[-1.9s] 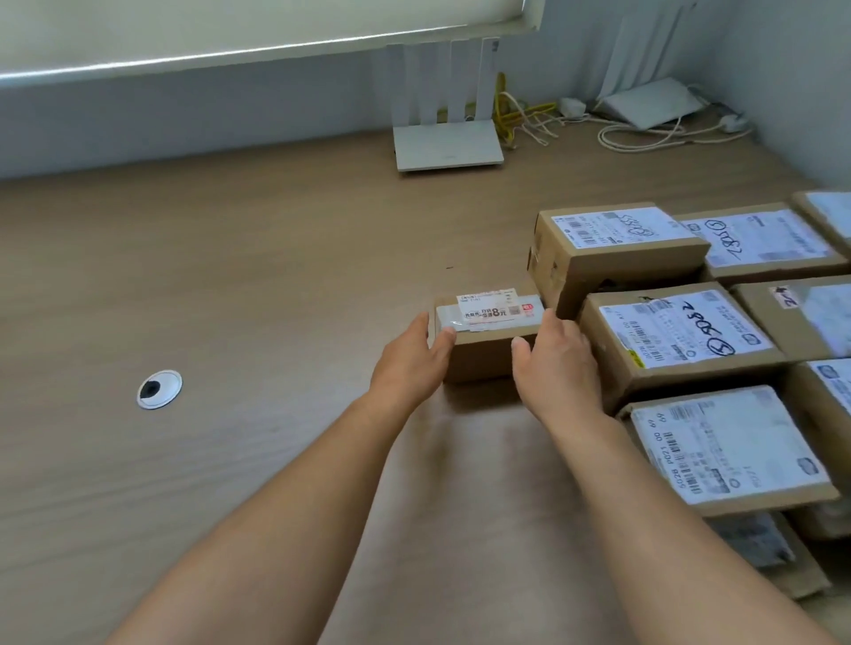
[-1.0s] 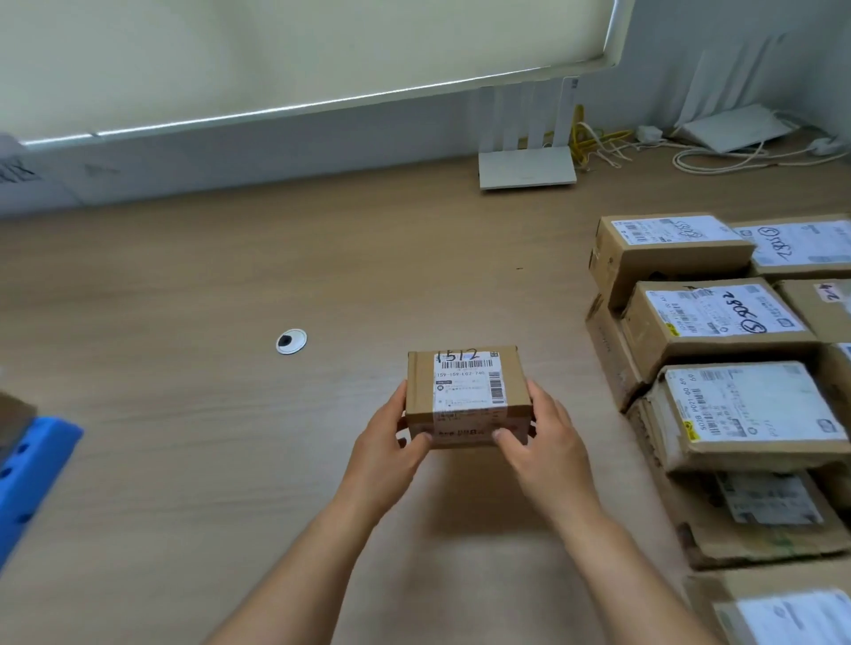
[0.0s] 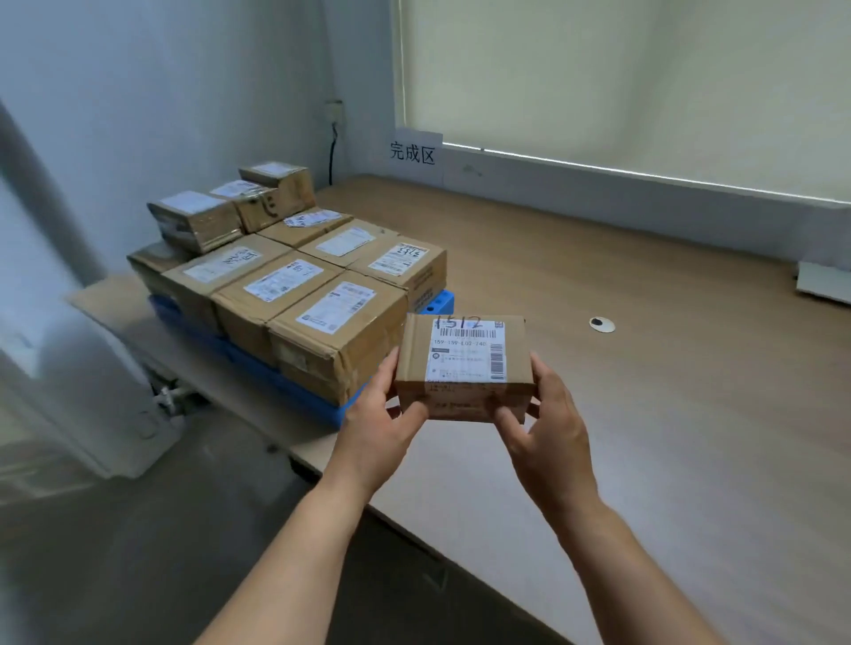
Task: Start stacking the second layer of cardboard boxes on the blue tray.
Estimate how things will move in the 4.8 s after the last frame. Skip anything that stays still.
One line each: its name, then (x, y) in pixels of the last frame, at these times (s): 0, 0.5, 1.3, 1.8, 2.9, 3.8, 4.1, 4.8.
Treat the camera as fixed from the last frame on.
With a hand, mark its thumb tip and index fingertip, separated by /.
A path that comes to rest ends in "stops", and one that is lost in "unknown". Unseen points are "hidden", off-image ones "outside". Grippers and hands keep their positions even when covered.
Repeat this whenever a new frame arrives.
small cardboard box marked 1512: (464, 366) (271, 352) (153, 265) (151, 255) (170, 242) stops
left hand: (428, 395)/(410, 335) (228, 391)/(202, 343) (121, 286)/(103, 250) (114, 270)/(105, 236) (127, 248)/(138, 231) (83, 212)/(97, 196) (86, 231)/(108, 215) (186, 386)/(242, 316)
right hand: (496, 407)/(520, 349) (300, 384)/(313, 324) (175, 284)/(191, 245) (155, 268)/(175, 237) (153, 253)/(169, 237) (153, 250)/(176, 229) (168, 270)/(183, 244) (264, 419)/(306, 380)

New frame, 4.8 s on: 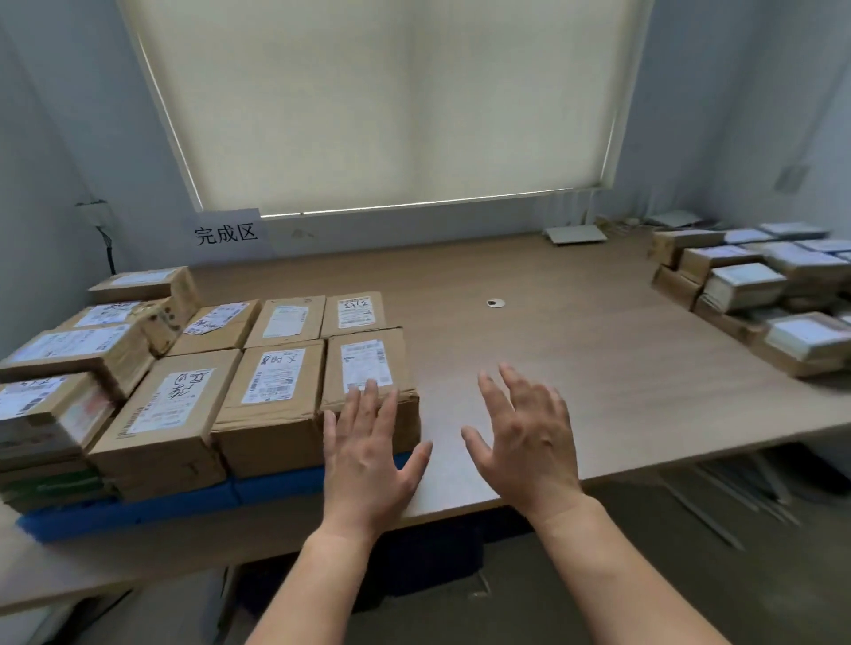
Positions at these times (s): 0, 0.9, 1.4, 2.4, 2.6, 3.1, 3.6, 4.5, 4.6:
cardboard box marked 3644 with pink sticker: (806, 342) (806, 342) (806, 342) (808, 334) (803, 342) (782, 329) (725, 308) (530, 337) (505, 338)
left hand: (427, 442)/(391, 375) (776, 369)/(727, 321) (811, 330)/(774, 295) (809, 332)/(771, 330) (800, 338)/(777, 328) (797, 344)/(762, 316) (739, 331)/(704, 298) (538, 366)/(500, 332) (512, 368)/(473, 335)
right hand: (468, 443)/(489, 384) (781, 395)/(819, 367) (833, 359)/outside (848, 323)/(846, 323) (840, 337)/(832, 333) (824, 342)/(804, 311) (767, 326)/(745, 281) (571, 351)/(556, 302) (547, 350)/(531, 302)

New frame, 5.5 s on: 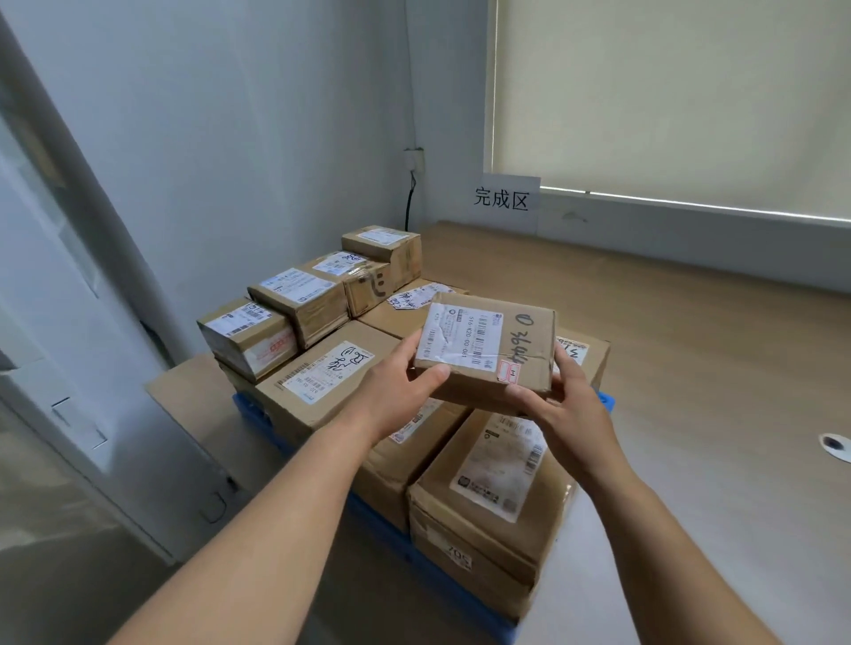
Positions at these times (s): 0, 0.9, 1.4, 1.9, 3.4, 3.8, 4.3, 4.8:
cardboard box marked 3644 with pink sticker: (485, 350) (428, 268) (428, 272) (417, 262) hidden hidden hidden hidden
left hand: (446, 362)/(432, 318) (404, 268)/(406, 255) (392, 223)/(396, 205) (382, 242)/(385, 247) outside unknown
right hand: (502, 387)/(534, 337) (433, 279)/(477, 271) (442, 273)/(475, 271) (428, 261)/(461, 263) outside unknown

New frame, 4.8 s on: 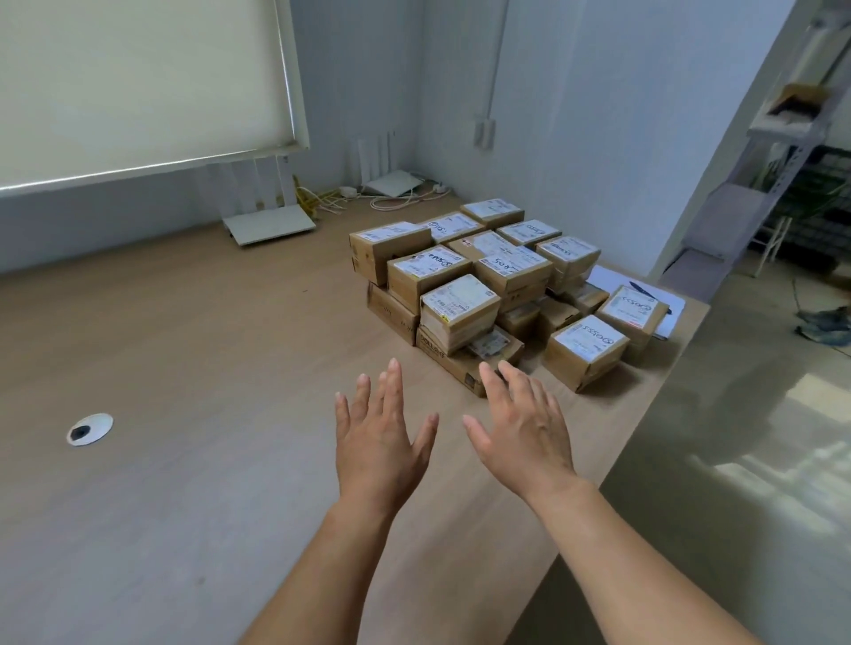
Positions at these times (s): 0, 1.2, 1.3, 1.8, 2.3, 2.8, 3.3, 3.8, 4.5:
small cardboard box with pale full-size label: (460, 311) (471, 307) (471, 308) (477, 307) (438, 321) (338, 411) outside hidden hidden
left hand: (432, 404)/(387, 350) (457, 315)/(438, 310) (456, 326)/(437, 312) (466, 326)/(455, 305) (431, 367)/(400, 333) (334, 488)/(267, 445) outside unknown
right hand: (462, 408)/(482, 350) (492, 305)/(498, 313) (491, 308)/(495, 312) (495, 327)/(485, 291) (461, 346)/(447, 299) (379, 439)/(347, 369) outside unknown

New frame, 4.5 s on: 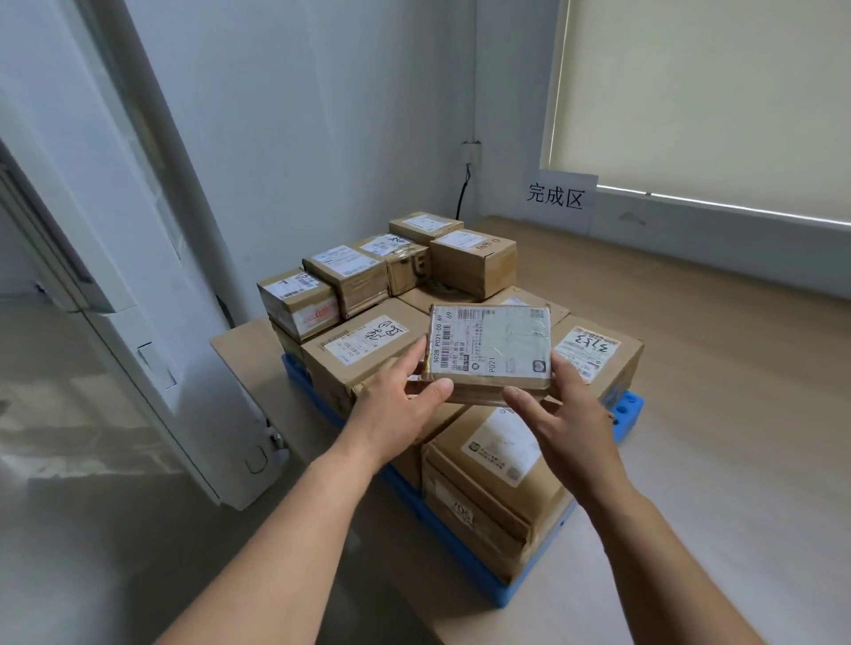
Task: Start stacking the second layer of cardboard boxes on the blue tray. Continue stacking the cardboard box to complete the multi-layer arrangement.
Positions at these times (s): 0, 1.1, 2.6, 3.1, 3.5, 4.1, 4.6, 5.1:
small cardboard box with pale full-size label: (489, 351) (430, 268) (430, 277) stops
left hand: (447, 375)/(430, 326) (397, 258)/(409, 240) (512, 369)/(528, 368) outside unknown
right hand: (505, 389)/(524, 345) (420, 267)/(439, 264) (552, 413)/(580, 386) outside unknown

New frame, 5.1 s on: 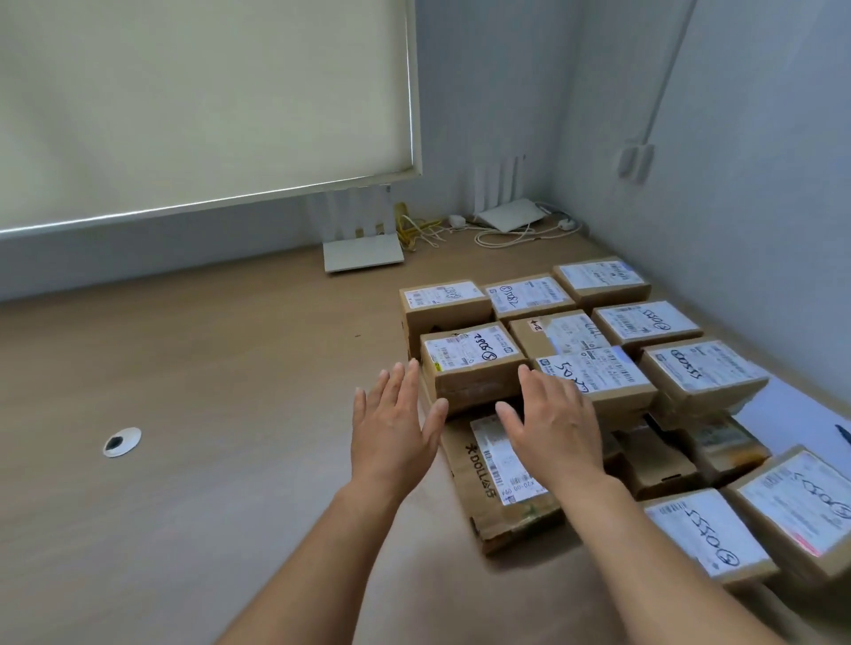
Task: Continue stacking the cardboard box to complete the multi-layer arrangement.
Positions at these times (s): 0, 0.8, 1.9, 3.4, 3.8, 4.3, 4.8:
cardboard box marked 5082 with yellow sticker: (472, 363) (437, 377) (315, 454) hidden hidden hidden hidden
left hand: (437, 395)/(408, 352) (407, 381)/(403, 366) (286, 541)/(259, 472) unknown
right hand: (500, 397)/(522, 358) (474, 360)/(486, 352) (357, 492)/(367, 410) unknown

